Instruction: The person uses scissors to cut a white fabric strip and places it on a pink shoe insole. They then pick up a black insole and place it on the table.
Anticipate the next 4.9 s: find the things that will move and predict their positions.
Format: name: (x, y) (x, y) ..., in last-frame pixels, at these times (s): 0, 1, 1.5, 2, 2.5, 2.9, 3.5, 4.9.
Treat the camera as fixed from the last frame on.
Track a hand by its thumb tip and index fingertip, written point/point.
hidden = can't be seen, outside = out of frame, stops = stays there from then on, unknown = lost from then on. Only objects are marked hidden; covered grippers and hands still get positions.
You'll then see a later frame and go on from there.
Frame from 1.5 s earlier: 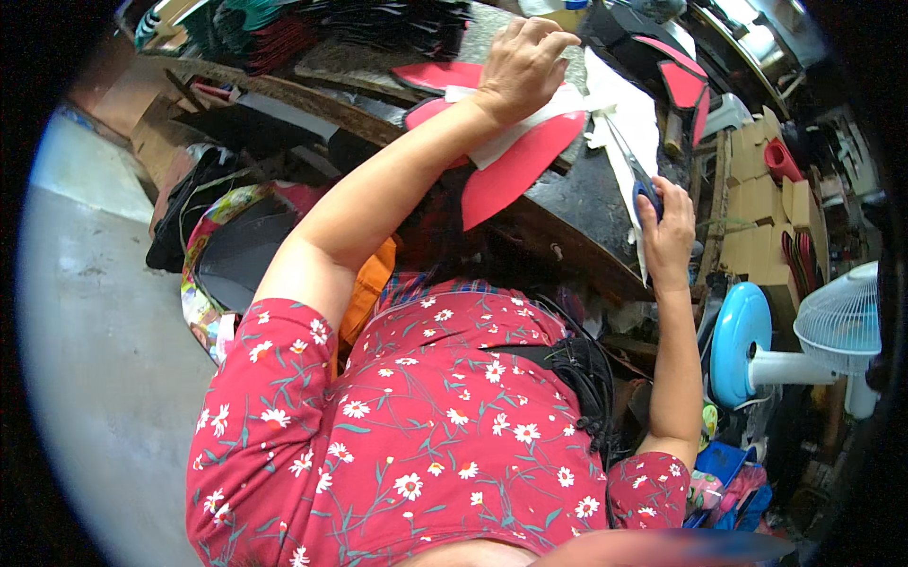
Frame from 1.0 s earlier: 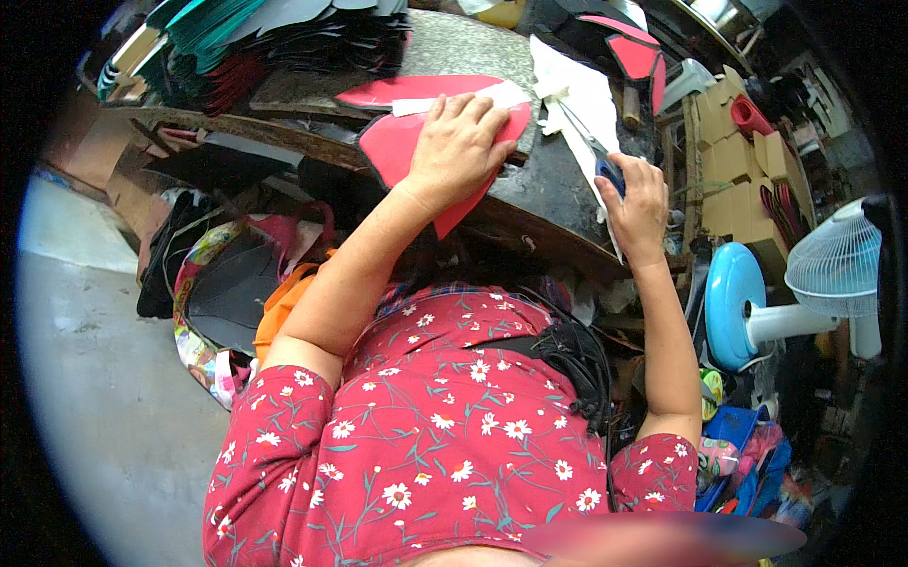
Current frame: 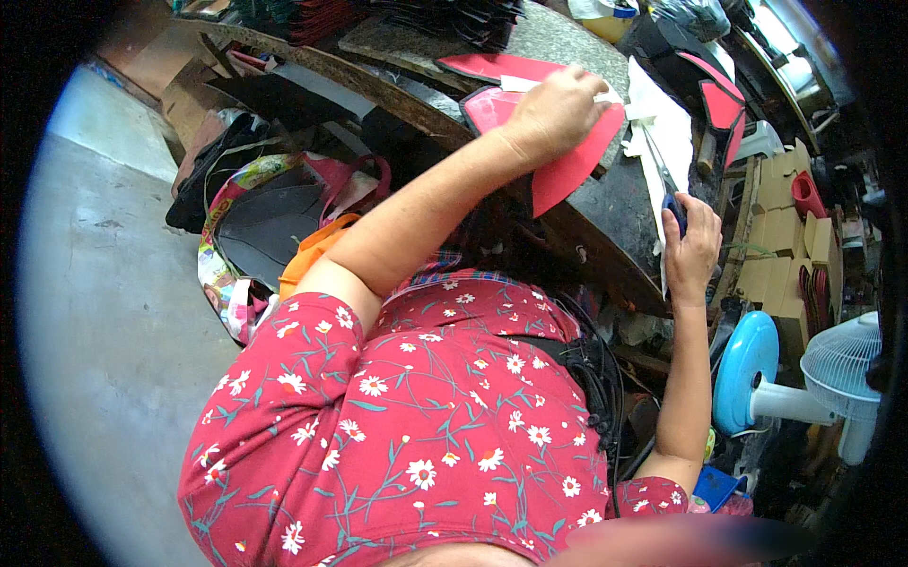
pink shoe piece with white strips: (539, 120) (546, 133) (546, 139) (545, 141) (542, 152) (537, 155) (532, 155) (551, 171)
blue-handled scissors: (667, 184) (669, 189) (669, 174) (681, 192) (693, 211) stops
left hand: (600, 106)/(598, 93) (567, 113)/(570, 103) (561, 123)/(559, 113) (564, 124)/(563, 109) (565, 124)/(574, 103) (571, 114)/(576, 102) (560, 102)/(561, 88) (565, 123)/(563, 116)
right hand: (665, 210)/(681, 195) (671, 209)/(684, 197) (647, 208)/(670, 175) (589, 135)/(599, 84) (600, 131)/(605, 91) (601, 130)/(608, 95) (598, 125)/(618, 78) (617, 145)/(615, 127)

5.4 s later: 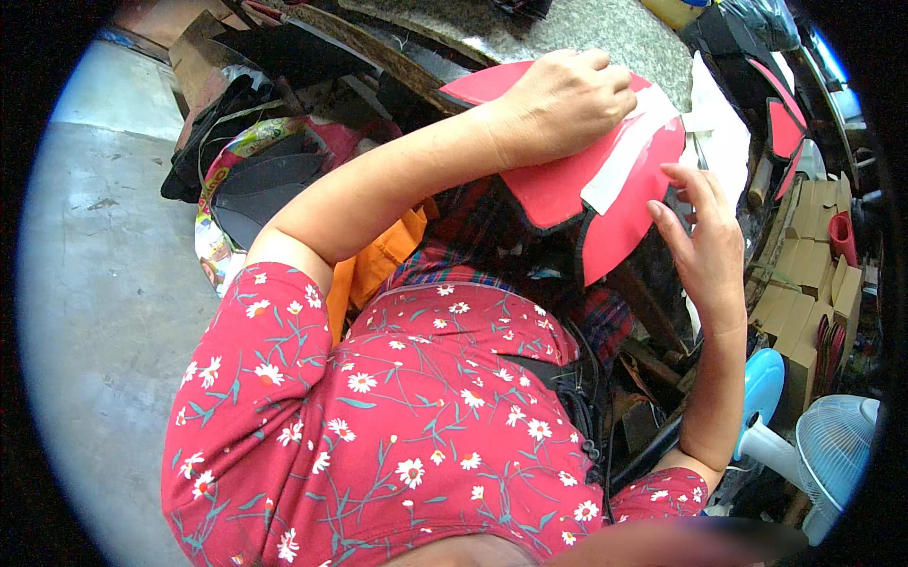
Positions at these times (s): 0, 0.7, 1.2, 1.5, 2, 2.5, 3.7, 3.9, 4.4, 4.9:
pink shoe piece with white strips: (585, 159) (625, 173) (642, 160) stops
jar of yellow glue: (678, 11) (678, 11) (678, 11) (678, 11) (678, 11) (678, 11) (677, 60) stops
blue jar lid with white plastic: outside outside outside outside outside outside outside outside (688, 2) (701, 50)
left hand: (613, 116)/(607, 105) (647, 89)/(661, 50) (624, 116)/(626, 102) (618, 122)/(618, 109) (622, 117)/(628, 92) (671, 57)/(685, 37) (706, 13)/outside (703, 4)/outside (719, 30)/outside (721, 34)/outside
right hand: (655, 205)/(671, 163) (711, 184)/(725, 116) (638, 206)/(641, 167) (637, 205)/(640, 165) (638, 203)/(640, 164) (630, 219)/(636, 148) (674, 89)/(729, 38) (683, 88)/(702, 39) (669, 94)/(696, 69) (750, 159)/(771, 123)

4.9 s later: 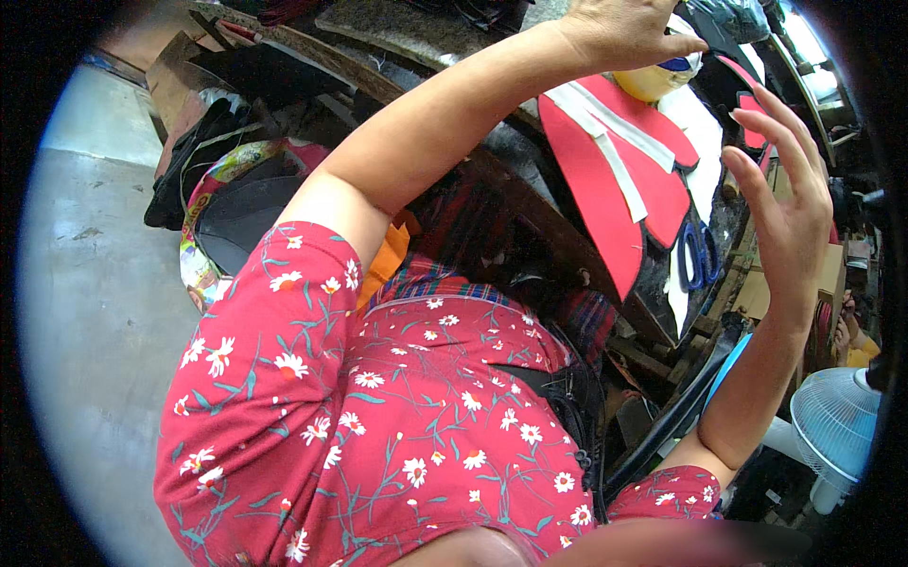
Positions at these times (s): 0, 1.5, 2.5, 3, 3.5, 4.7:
pink shoe piece with white strips: (614, 163) (616, 155) (634, 153) (621, 152) (616, 154) outside
blue jar lid with white plastic: (672, 51) (655, 34) stops
left hand: (691, 33)/outside (578, 106)/(584, 95) (595, 156)/(605, 120) (572, 200)/(581, 161) (598, 216)/(612, 199) unknown
right hand: (725, 152)/(743, 115) (578, 171)/(607, 123) (686, 240)/(699, 197) (678, 244)/(700, 196) (679, 241)/(702, 194) (681, 237)/(699, 194)

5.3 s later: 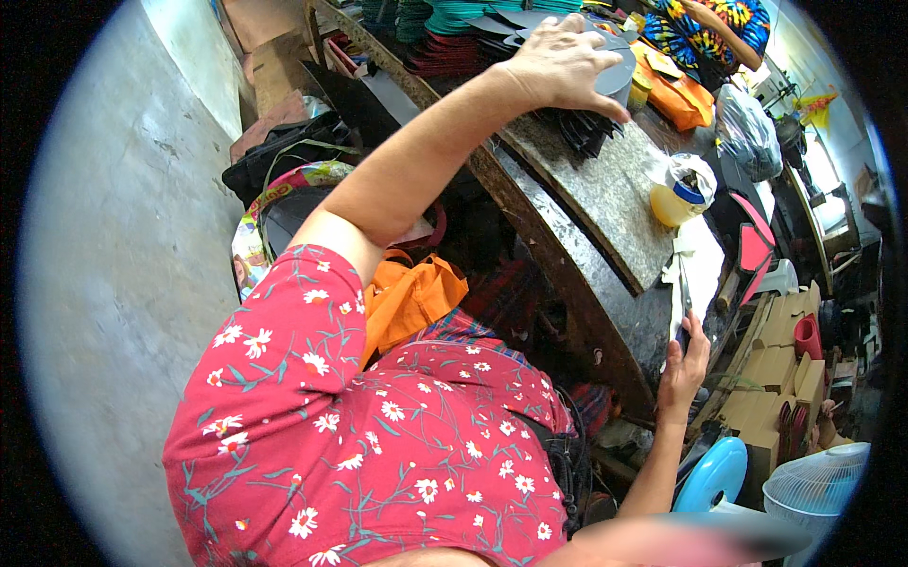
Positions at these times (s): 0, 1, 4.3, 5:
blue-handled scissors: (685, 309) (701, 304) (710, 312) (700, 318)
left hand: (618, 111)/(605, 57) (578, 69)/(599, 28) (654, 259)/(668, 239) (663, 272)/(663, 265)

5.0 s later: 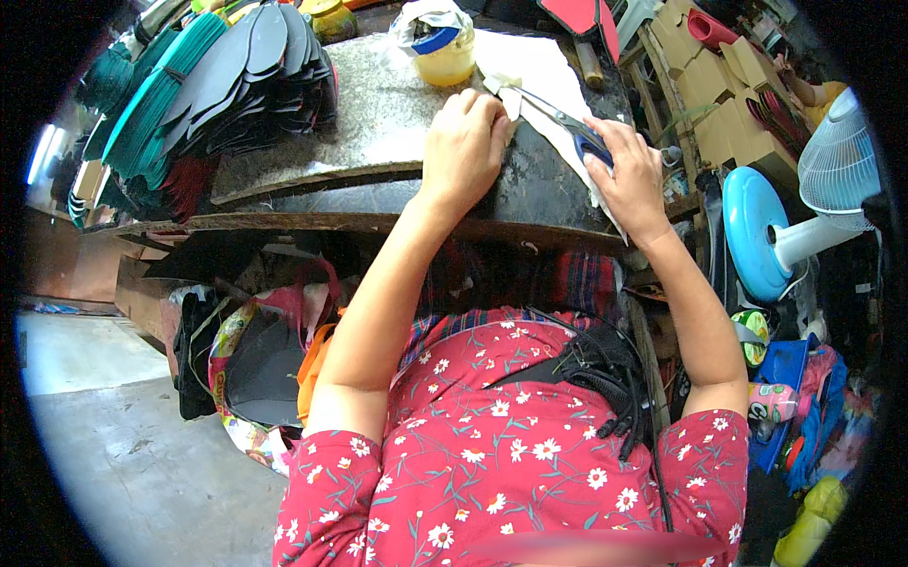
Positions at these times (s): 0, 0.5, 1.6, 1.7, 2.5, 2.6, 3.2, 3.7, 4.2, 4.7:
blue-handled scissors: (575, 128) (571, 131) (578, 110) (582, 113) (606, 135) stops
white fabric strip: (506, 102) (486, 138) (495, 140) (499, 143) (528, 222) (542, 232) (523, 199) (546, 168) (526, 134) (520, 136)
left hand: (504, 122)/(497, 116) (464, 179)/(461, 178) (484, 211)/(479, 202) (492, 214)/(487, 201) (546, 307)/(546, 297) (560, 342)/(569, 320) (490, 198)/(479, 147) (500, 186)/(500, 147) (483, 155)/(485, 126) (490, 156)/(487, 137)
right hand: (592, 158)/(590, 120) (603, 150)/(600, 116) (595, 134)/(587, 88) (562, 128)/(550, 77) (523, 171)/(523, 120) (526, 181)/(531, 111) (554, 190)/(548, 100) (616, 144)/(570, 97) (599, 65)/(585, 27) (441, 80)/(401, 3)

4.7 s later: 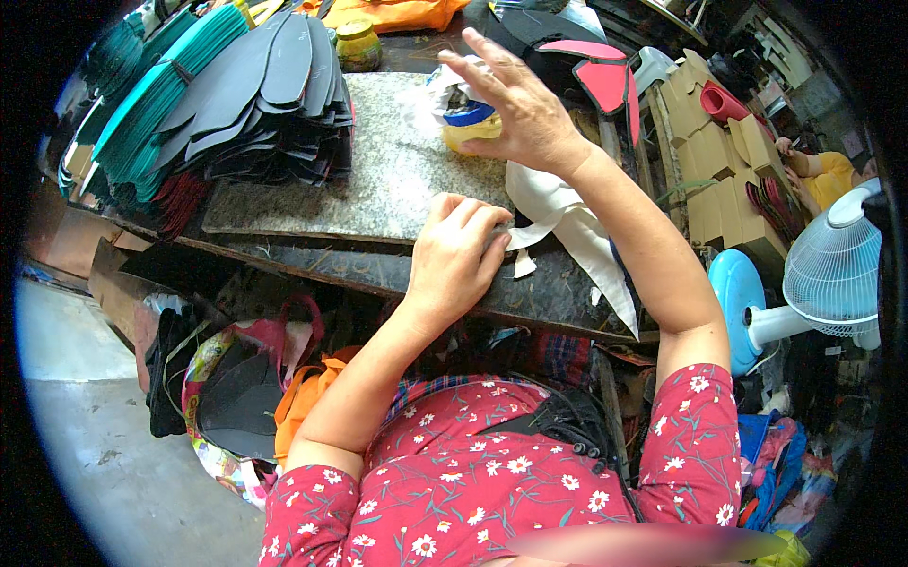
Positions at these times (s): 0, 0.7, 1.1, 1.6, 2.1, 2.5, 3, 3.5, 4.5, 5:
jar of yellow glue: (471, 128) (485, 134) (474, 119) (476, 120) (472, 25) (481, 55) (481, 55) hidden hidden hidden
blue jar lid with white plastic: (463, 99) (470, 87) (479, 91) (485, 97) (482, 3) (482, 28) (482, 28) hidden hidden hidden
white fabric strip: (539, 227) (523, 238) (523, 238) (523, 238) (523, 238) (523, 238) (523, 238) (523, 238) (580, 187) (535, 224)
pink shoe piece with black seams: (603, 81) (603, 81) (603, 81) (603, 81) (603, 81) (603, 81) (667, 66) (541, 171) (458, 223) (458, 243)
left hand: (503, 237)/(504, 219) (468, 180)/(430, 119) (496, 151)/(458, 115) (501, 151)/(462, 108) (487, 130)/(431, 73) (486, 117)/(451, 82) (481, 108)/(460, 82) (508, 94)/(498, 66) (413, 186)/(372, 146) (499, 215)/(499, 232)
right hand: (465, 143)/(447, 55) (448, 131)/(455, 61) (479, 143)/(435, 73) (464, 137)/(466, 77) (462, 24)/outside (511, 37)/outside (686, 46)/(703, 24) (542, 175)/(531, 131) (602, 191)/(598, 203) (573, 226)/(577, 235)

